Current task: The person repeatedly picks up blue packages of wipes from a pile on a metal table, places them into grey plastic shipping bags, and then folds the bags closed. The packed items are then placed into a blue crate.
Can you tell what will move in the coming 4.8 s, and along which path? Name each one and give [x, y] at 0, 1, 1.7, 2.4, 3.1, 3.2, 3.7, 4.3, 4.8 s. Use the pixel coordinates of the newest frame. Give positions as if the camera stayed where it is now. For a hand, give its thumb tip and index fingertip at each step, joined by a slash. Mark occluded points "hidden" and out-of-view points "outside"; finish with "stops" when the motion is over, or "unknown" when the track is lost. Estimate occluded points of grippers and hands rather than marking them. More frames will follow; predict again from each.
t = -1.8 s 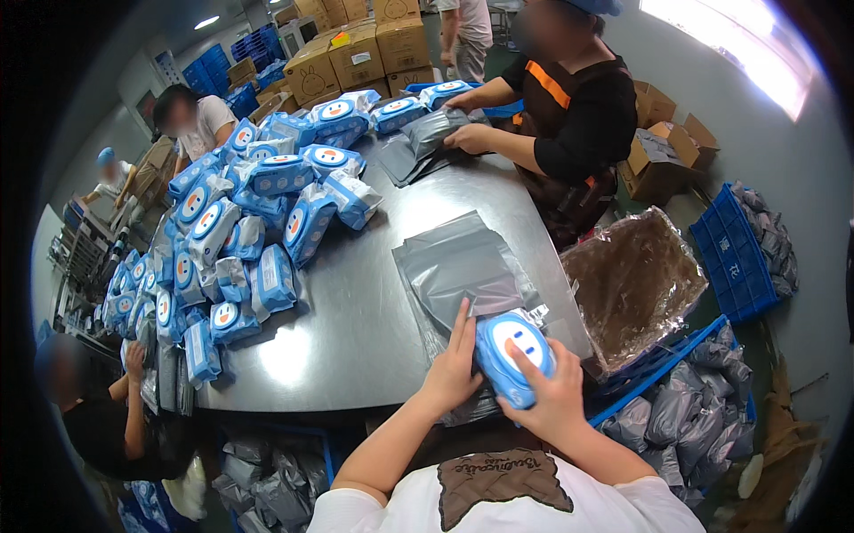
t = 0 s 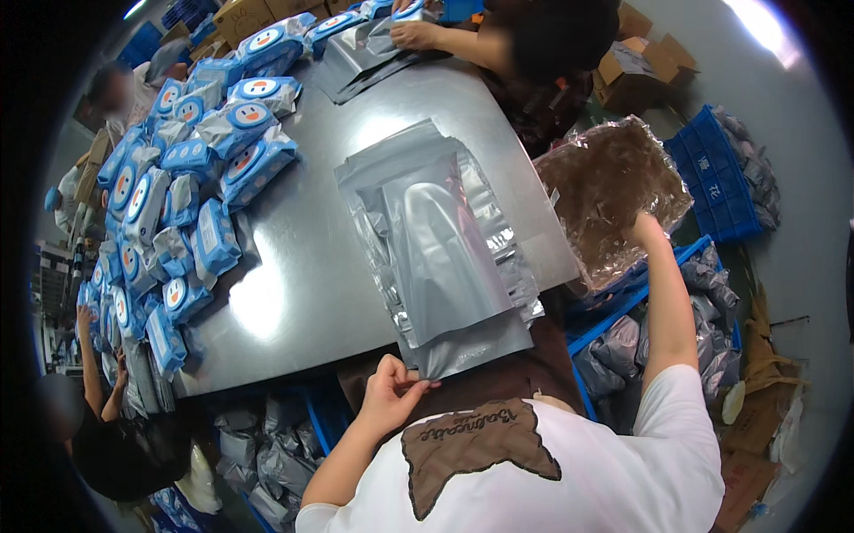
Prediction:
grey plastic shipping bag: [444, 264] [425, 238] [330, 307] [264, 458] stops
blue wipes package: [164, 340] [164, 340] [164, 340] [164, 340] [191, 373] [203, 366] [554, 195] [538, 219] [528, 342]
grey plastic shipping bag: hidden hidden hidden [416, 219] [416, 219] [416, 219] [416, 219] [434, 244] [433, 230]
left hand: [423, 382]/[401, 379] [397, 275]/[392, 288] [379, 341]/[342, 322] [287, 442]/[273, 448] [197, 396]/[212, 366] [219, 404]/[231, 362] [426, 296]/[424, 273] [461, 320]/[444, 285] [442, 332]/[422, 260]
right hand: [615, 225]/[619, 211] [480, 243]/[487, 244] [413, 308]/[392, 267] [403, 367]/[376, 342] [464, 307]/[453, 281] [438, 320]/[418, 285] [600, 226]/[556, 201] [575, 249]/[543, 230] [594, 353]/[532, 303]

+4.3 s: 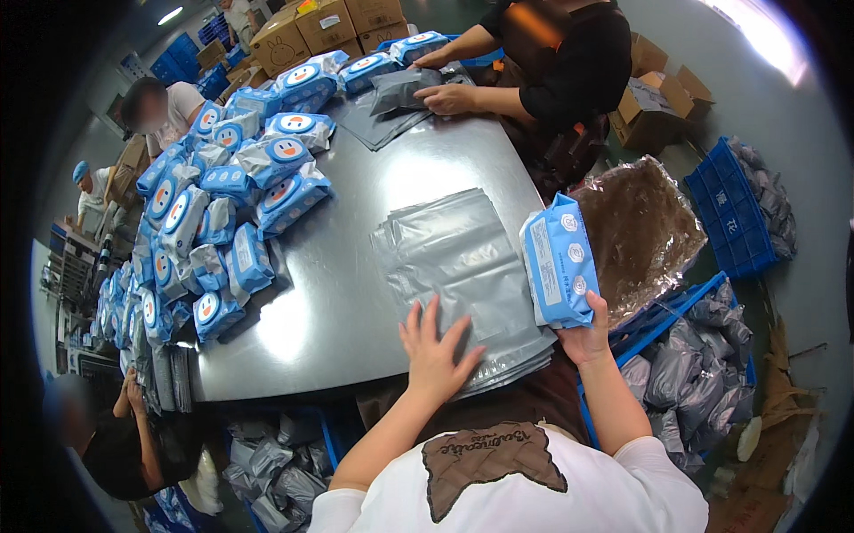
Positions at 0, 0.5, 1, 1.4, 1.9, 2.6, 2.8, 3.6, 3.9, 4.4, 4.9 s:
blue wipes package: [559, 263] [537, 377] [525, 354] [499, 355] [479, 351] hidden hidden hidden hidden hidden hidden
grey plastic shipping bag: [460, 280] [459, 268] [455, 263] [451, 263] [469, 276] [456, 270] [450, 271] [458, 295] [459, 287] [453, 267] [432, 256]
left hand: [479, 353]/[466, 319] [460, 363]/[447, 295] [476, 369]/[481, 322] [471, 405]/[455, 359] [456, 377]/[446, 346] [469, 374]/[466, 371] [468, 377]/[467, 372] [426, 347]/[433, 315] [426, 353]/[425, 350] [419, 300]/[414, 312] [437, 310]/[418, 285]
right hand: [592, 293]/[564, 273] [598, 392]/[546, 342] [508, 395]/[524, 346] [528, 384]/[529, 320] [511, 374]/[520, 364] [472, 364]/[469, 352] [473, 365]/[472, 357] [541, 306]/[519, 293] [529, 328]/[532, 324] [494, 277]/[506, 283] [480, 293]/[493, 275]

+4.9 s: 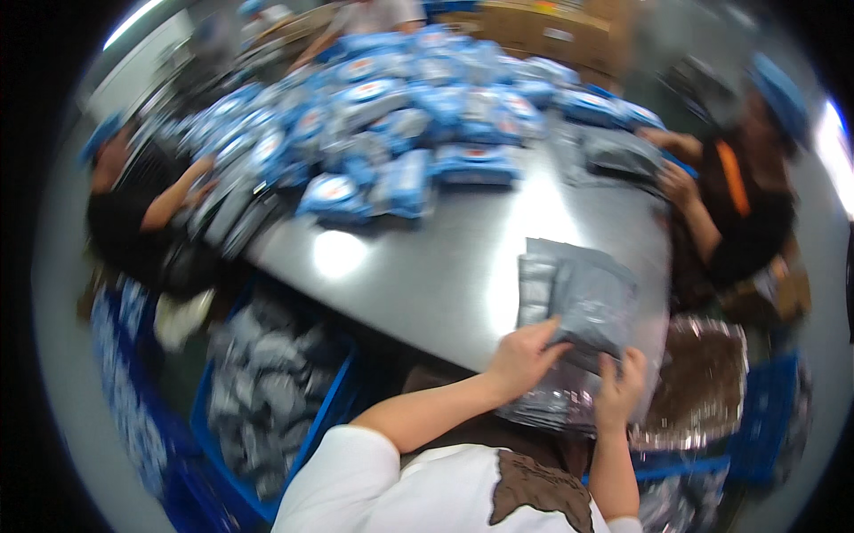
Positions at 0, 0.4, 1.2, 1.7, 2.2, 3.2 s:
grey plastic shipping bag: [591, 304] [291, 348] [258, 342] hidden hidden hidden
blue wipes package: [334, 197] [334, 197] [348, 195] [403, 284] [668, 363] [581, 392]
grey plastic shipping bag: hidden [580, 318] [580, 318] [580, 318] [573, 324] [574, 299]
left hand: [564, 346]/[564, 317] [264, 361]/[266, 365] [356, 221]/[330, 175] [384, 303]/[385, 253] [549, 390]/[559, 385] [526, 409]/[553, 361]
right hand: [600, 357]/[614, 350] [474, 386]/[458, 353] [521, 373]/[516, 348] [507, 378]/[508, 334] [682, 404]/[666, 374] [572, 435]/[614, 386]

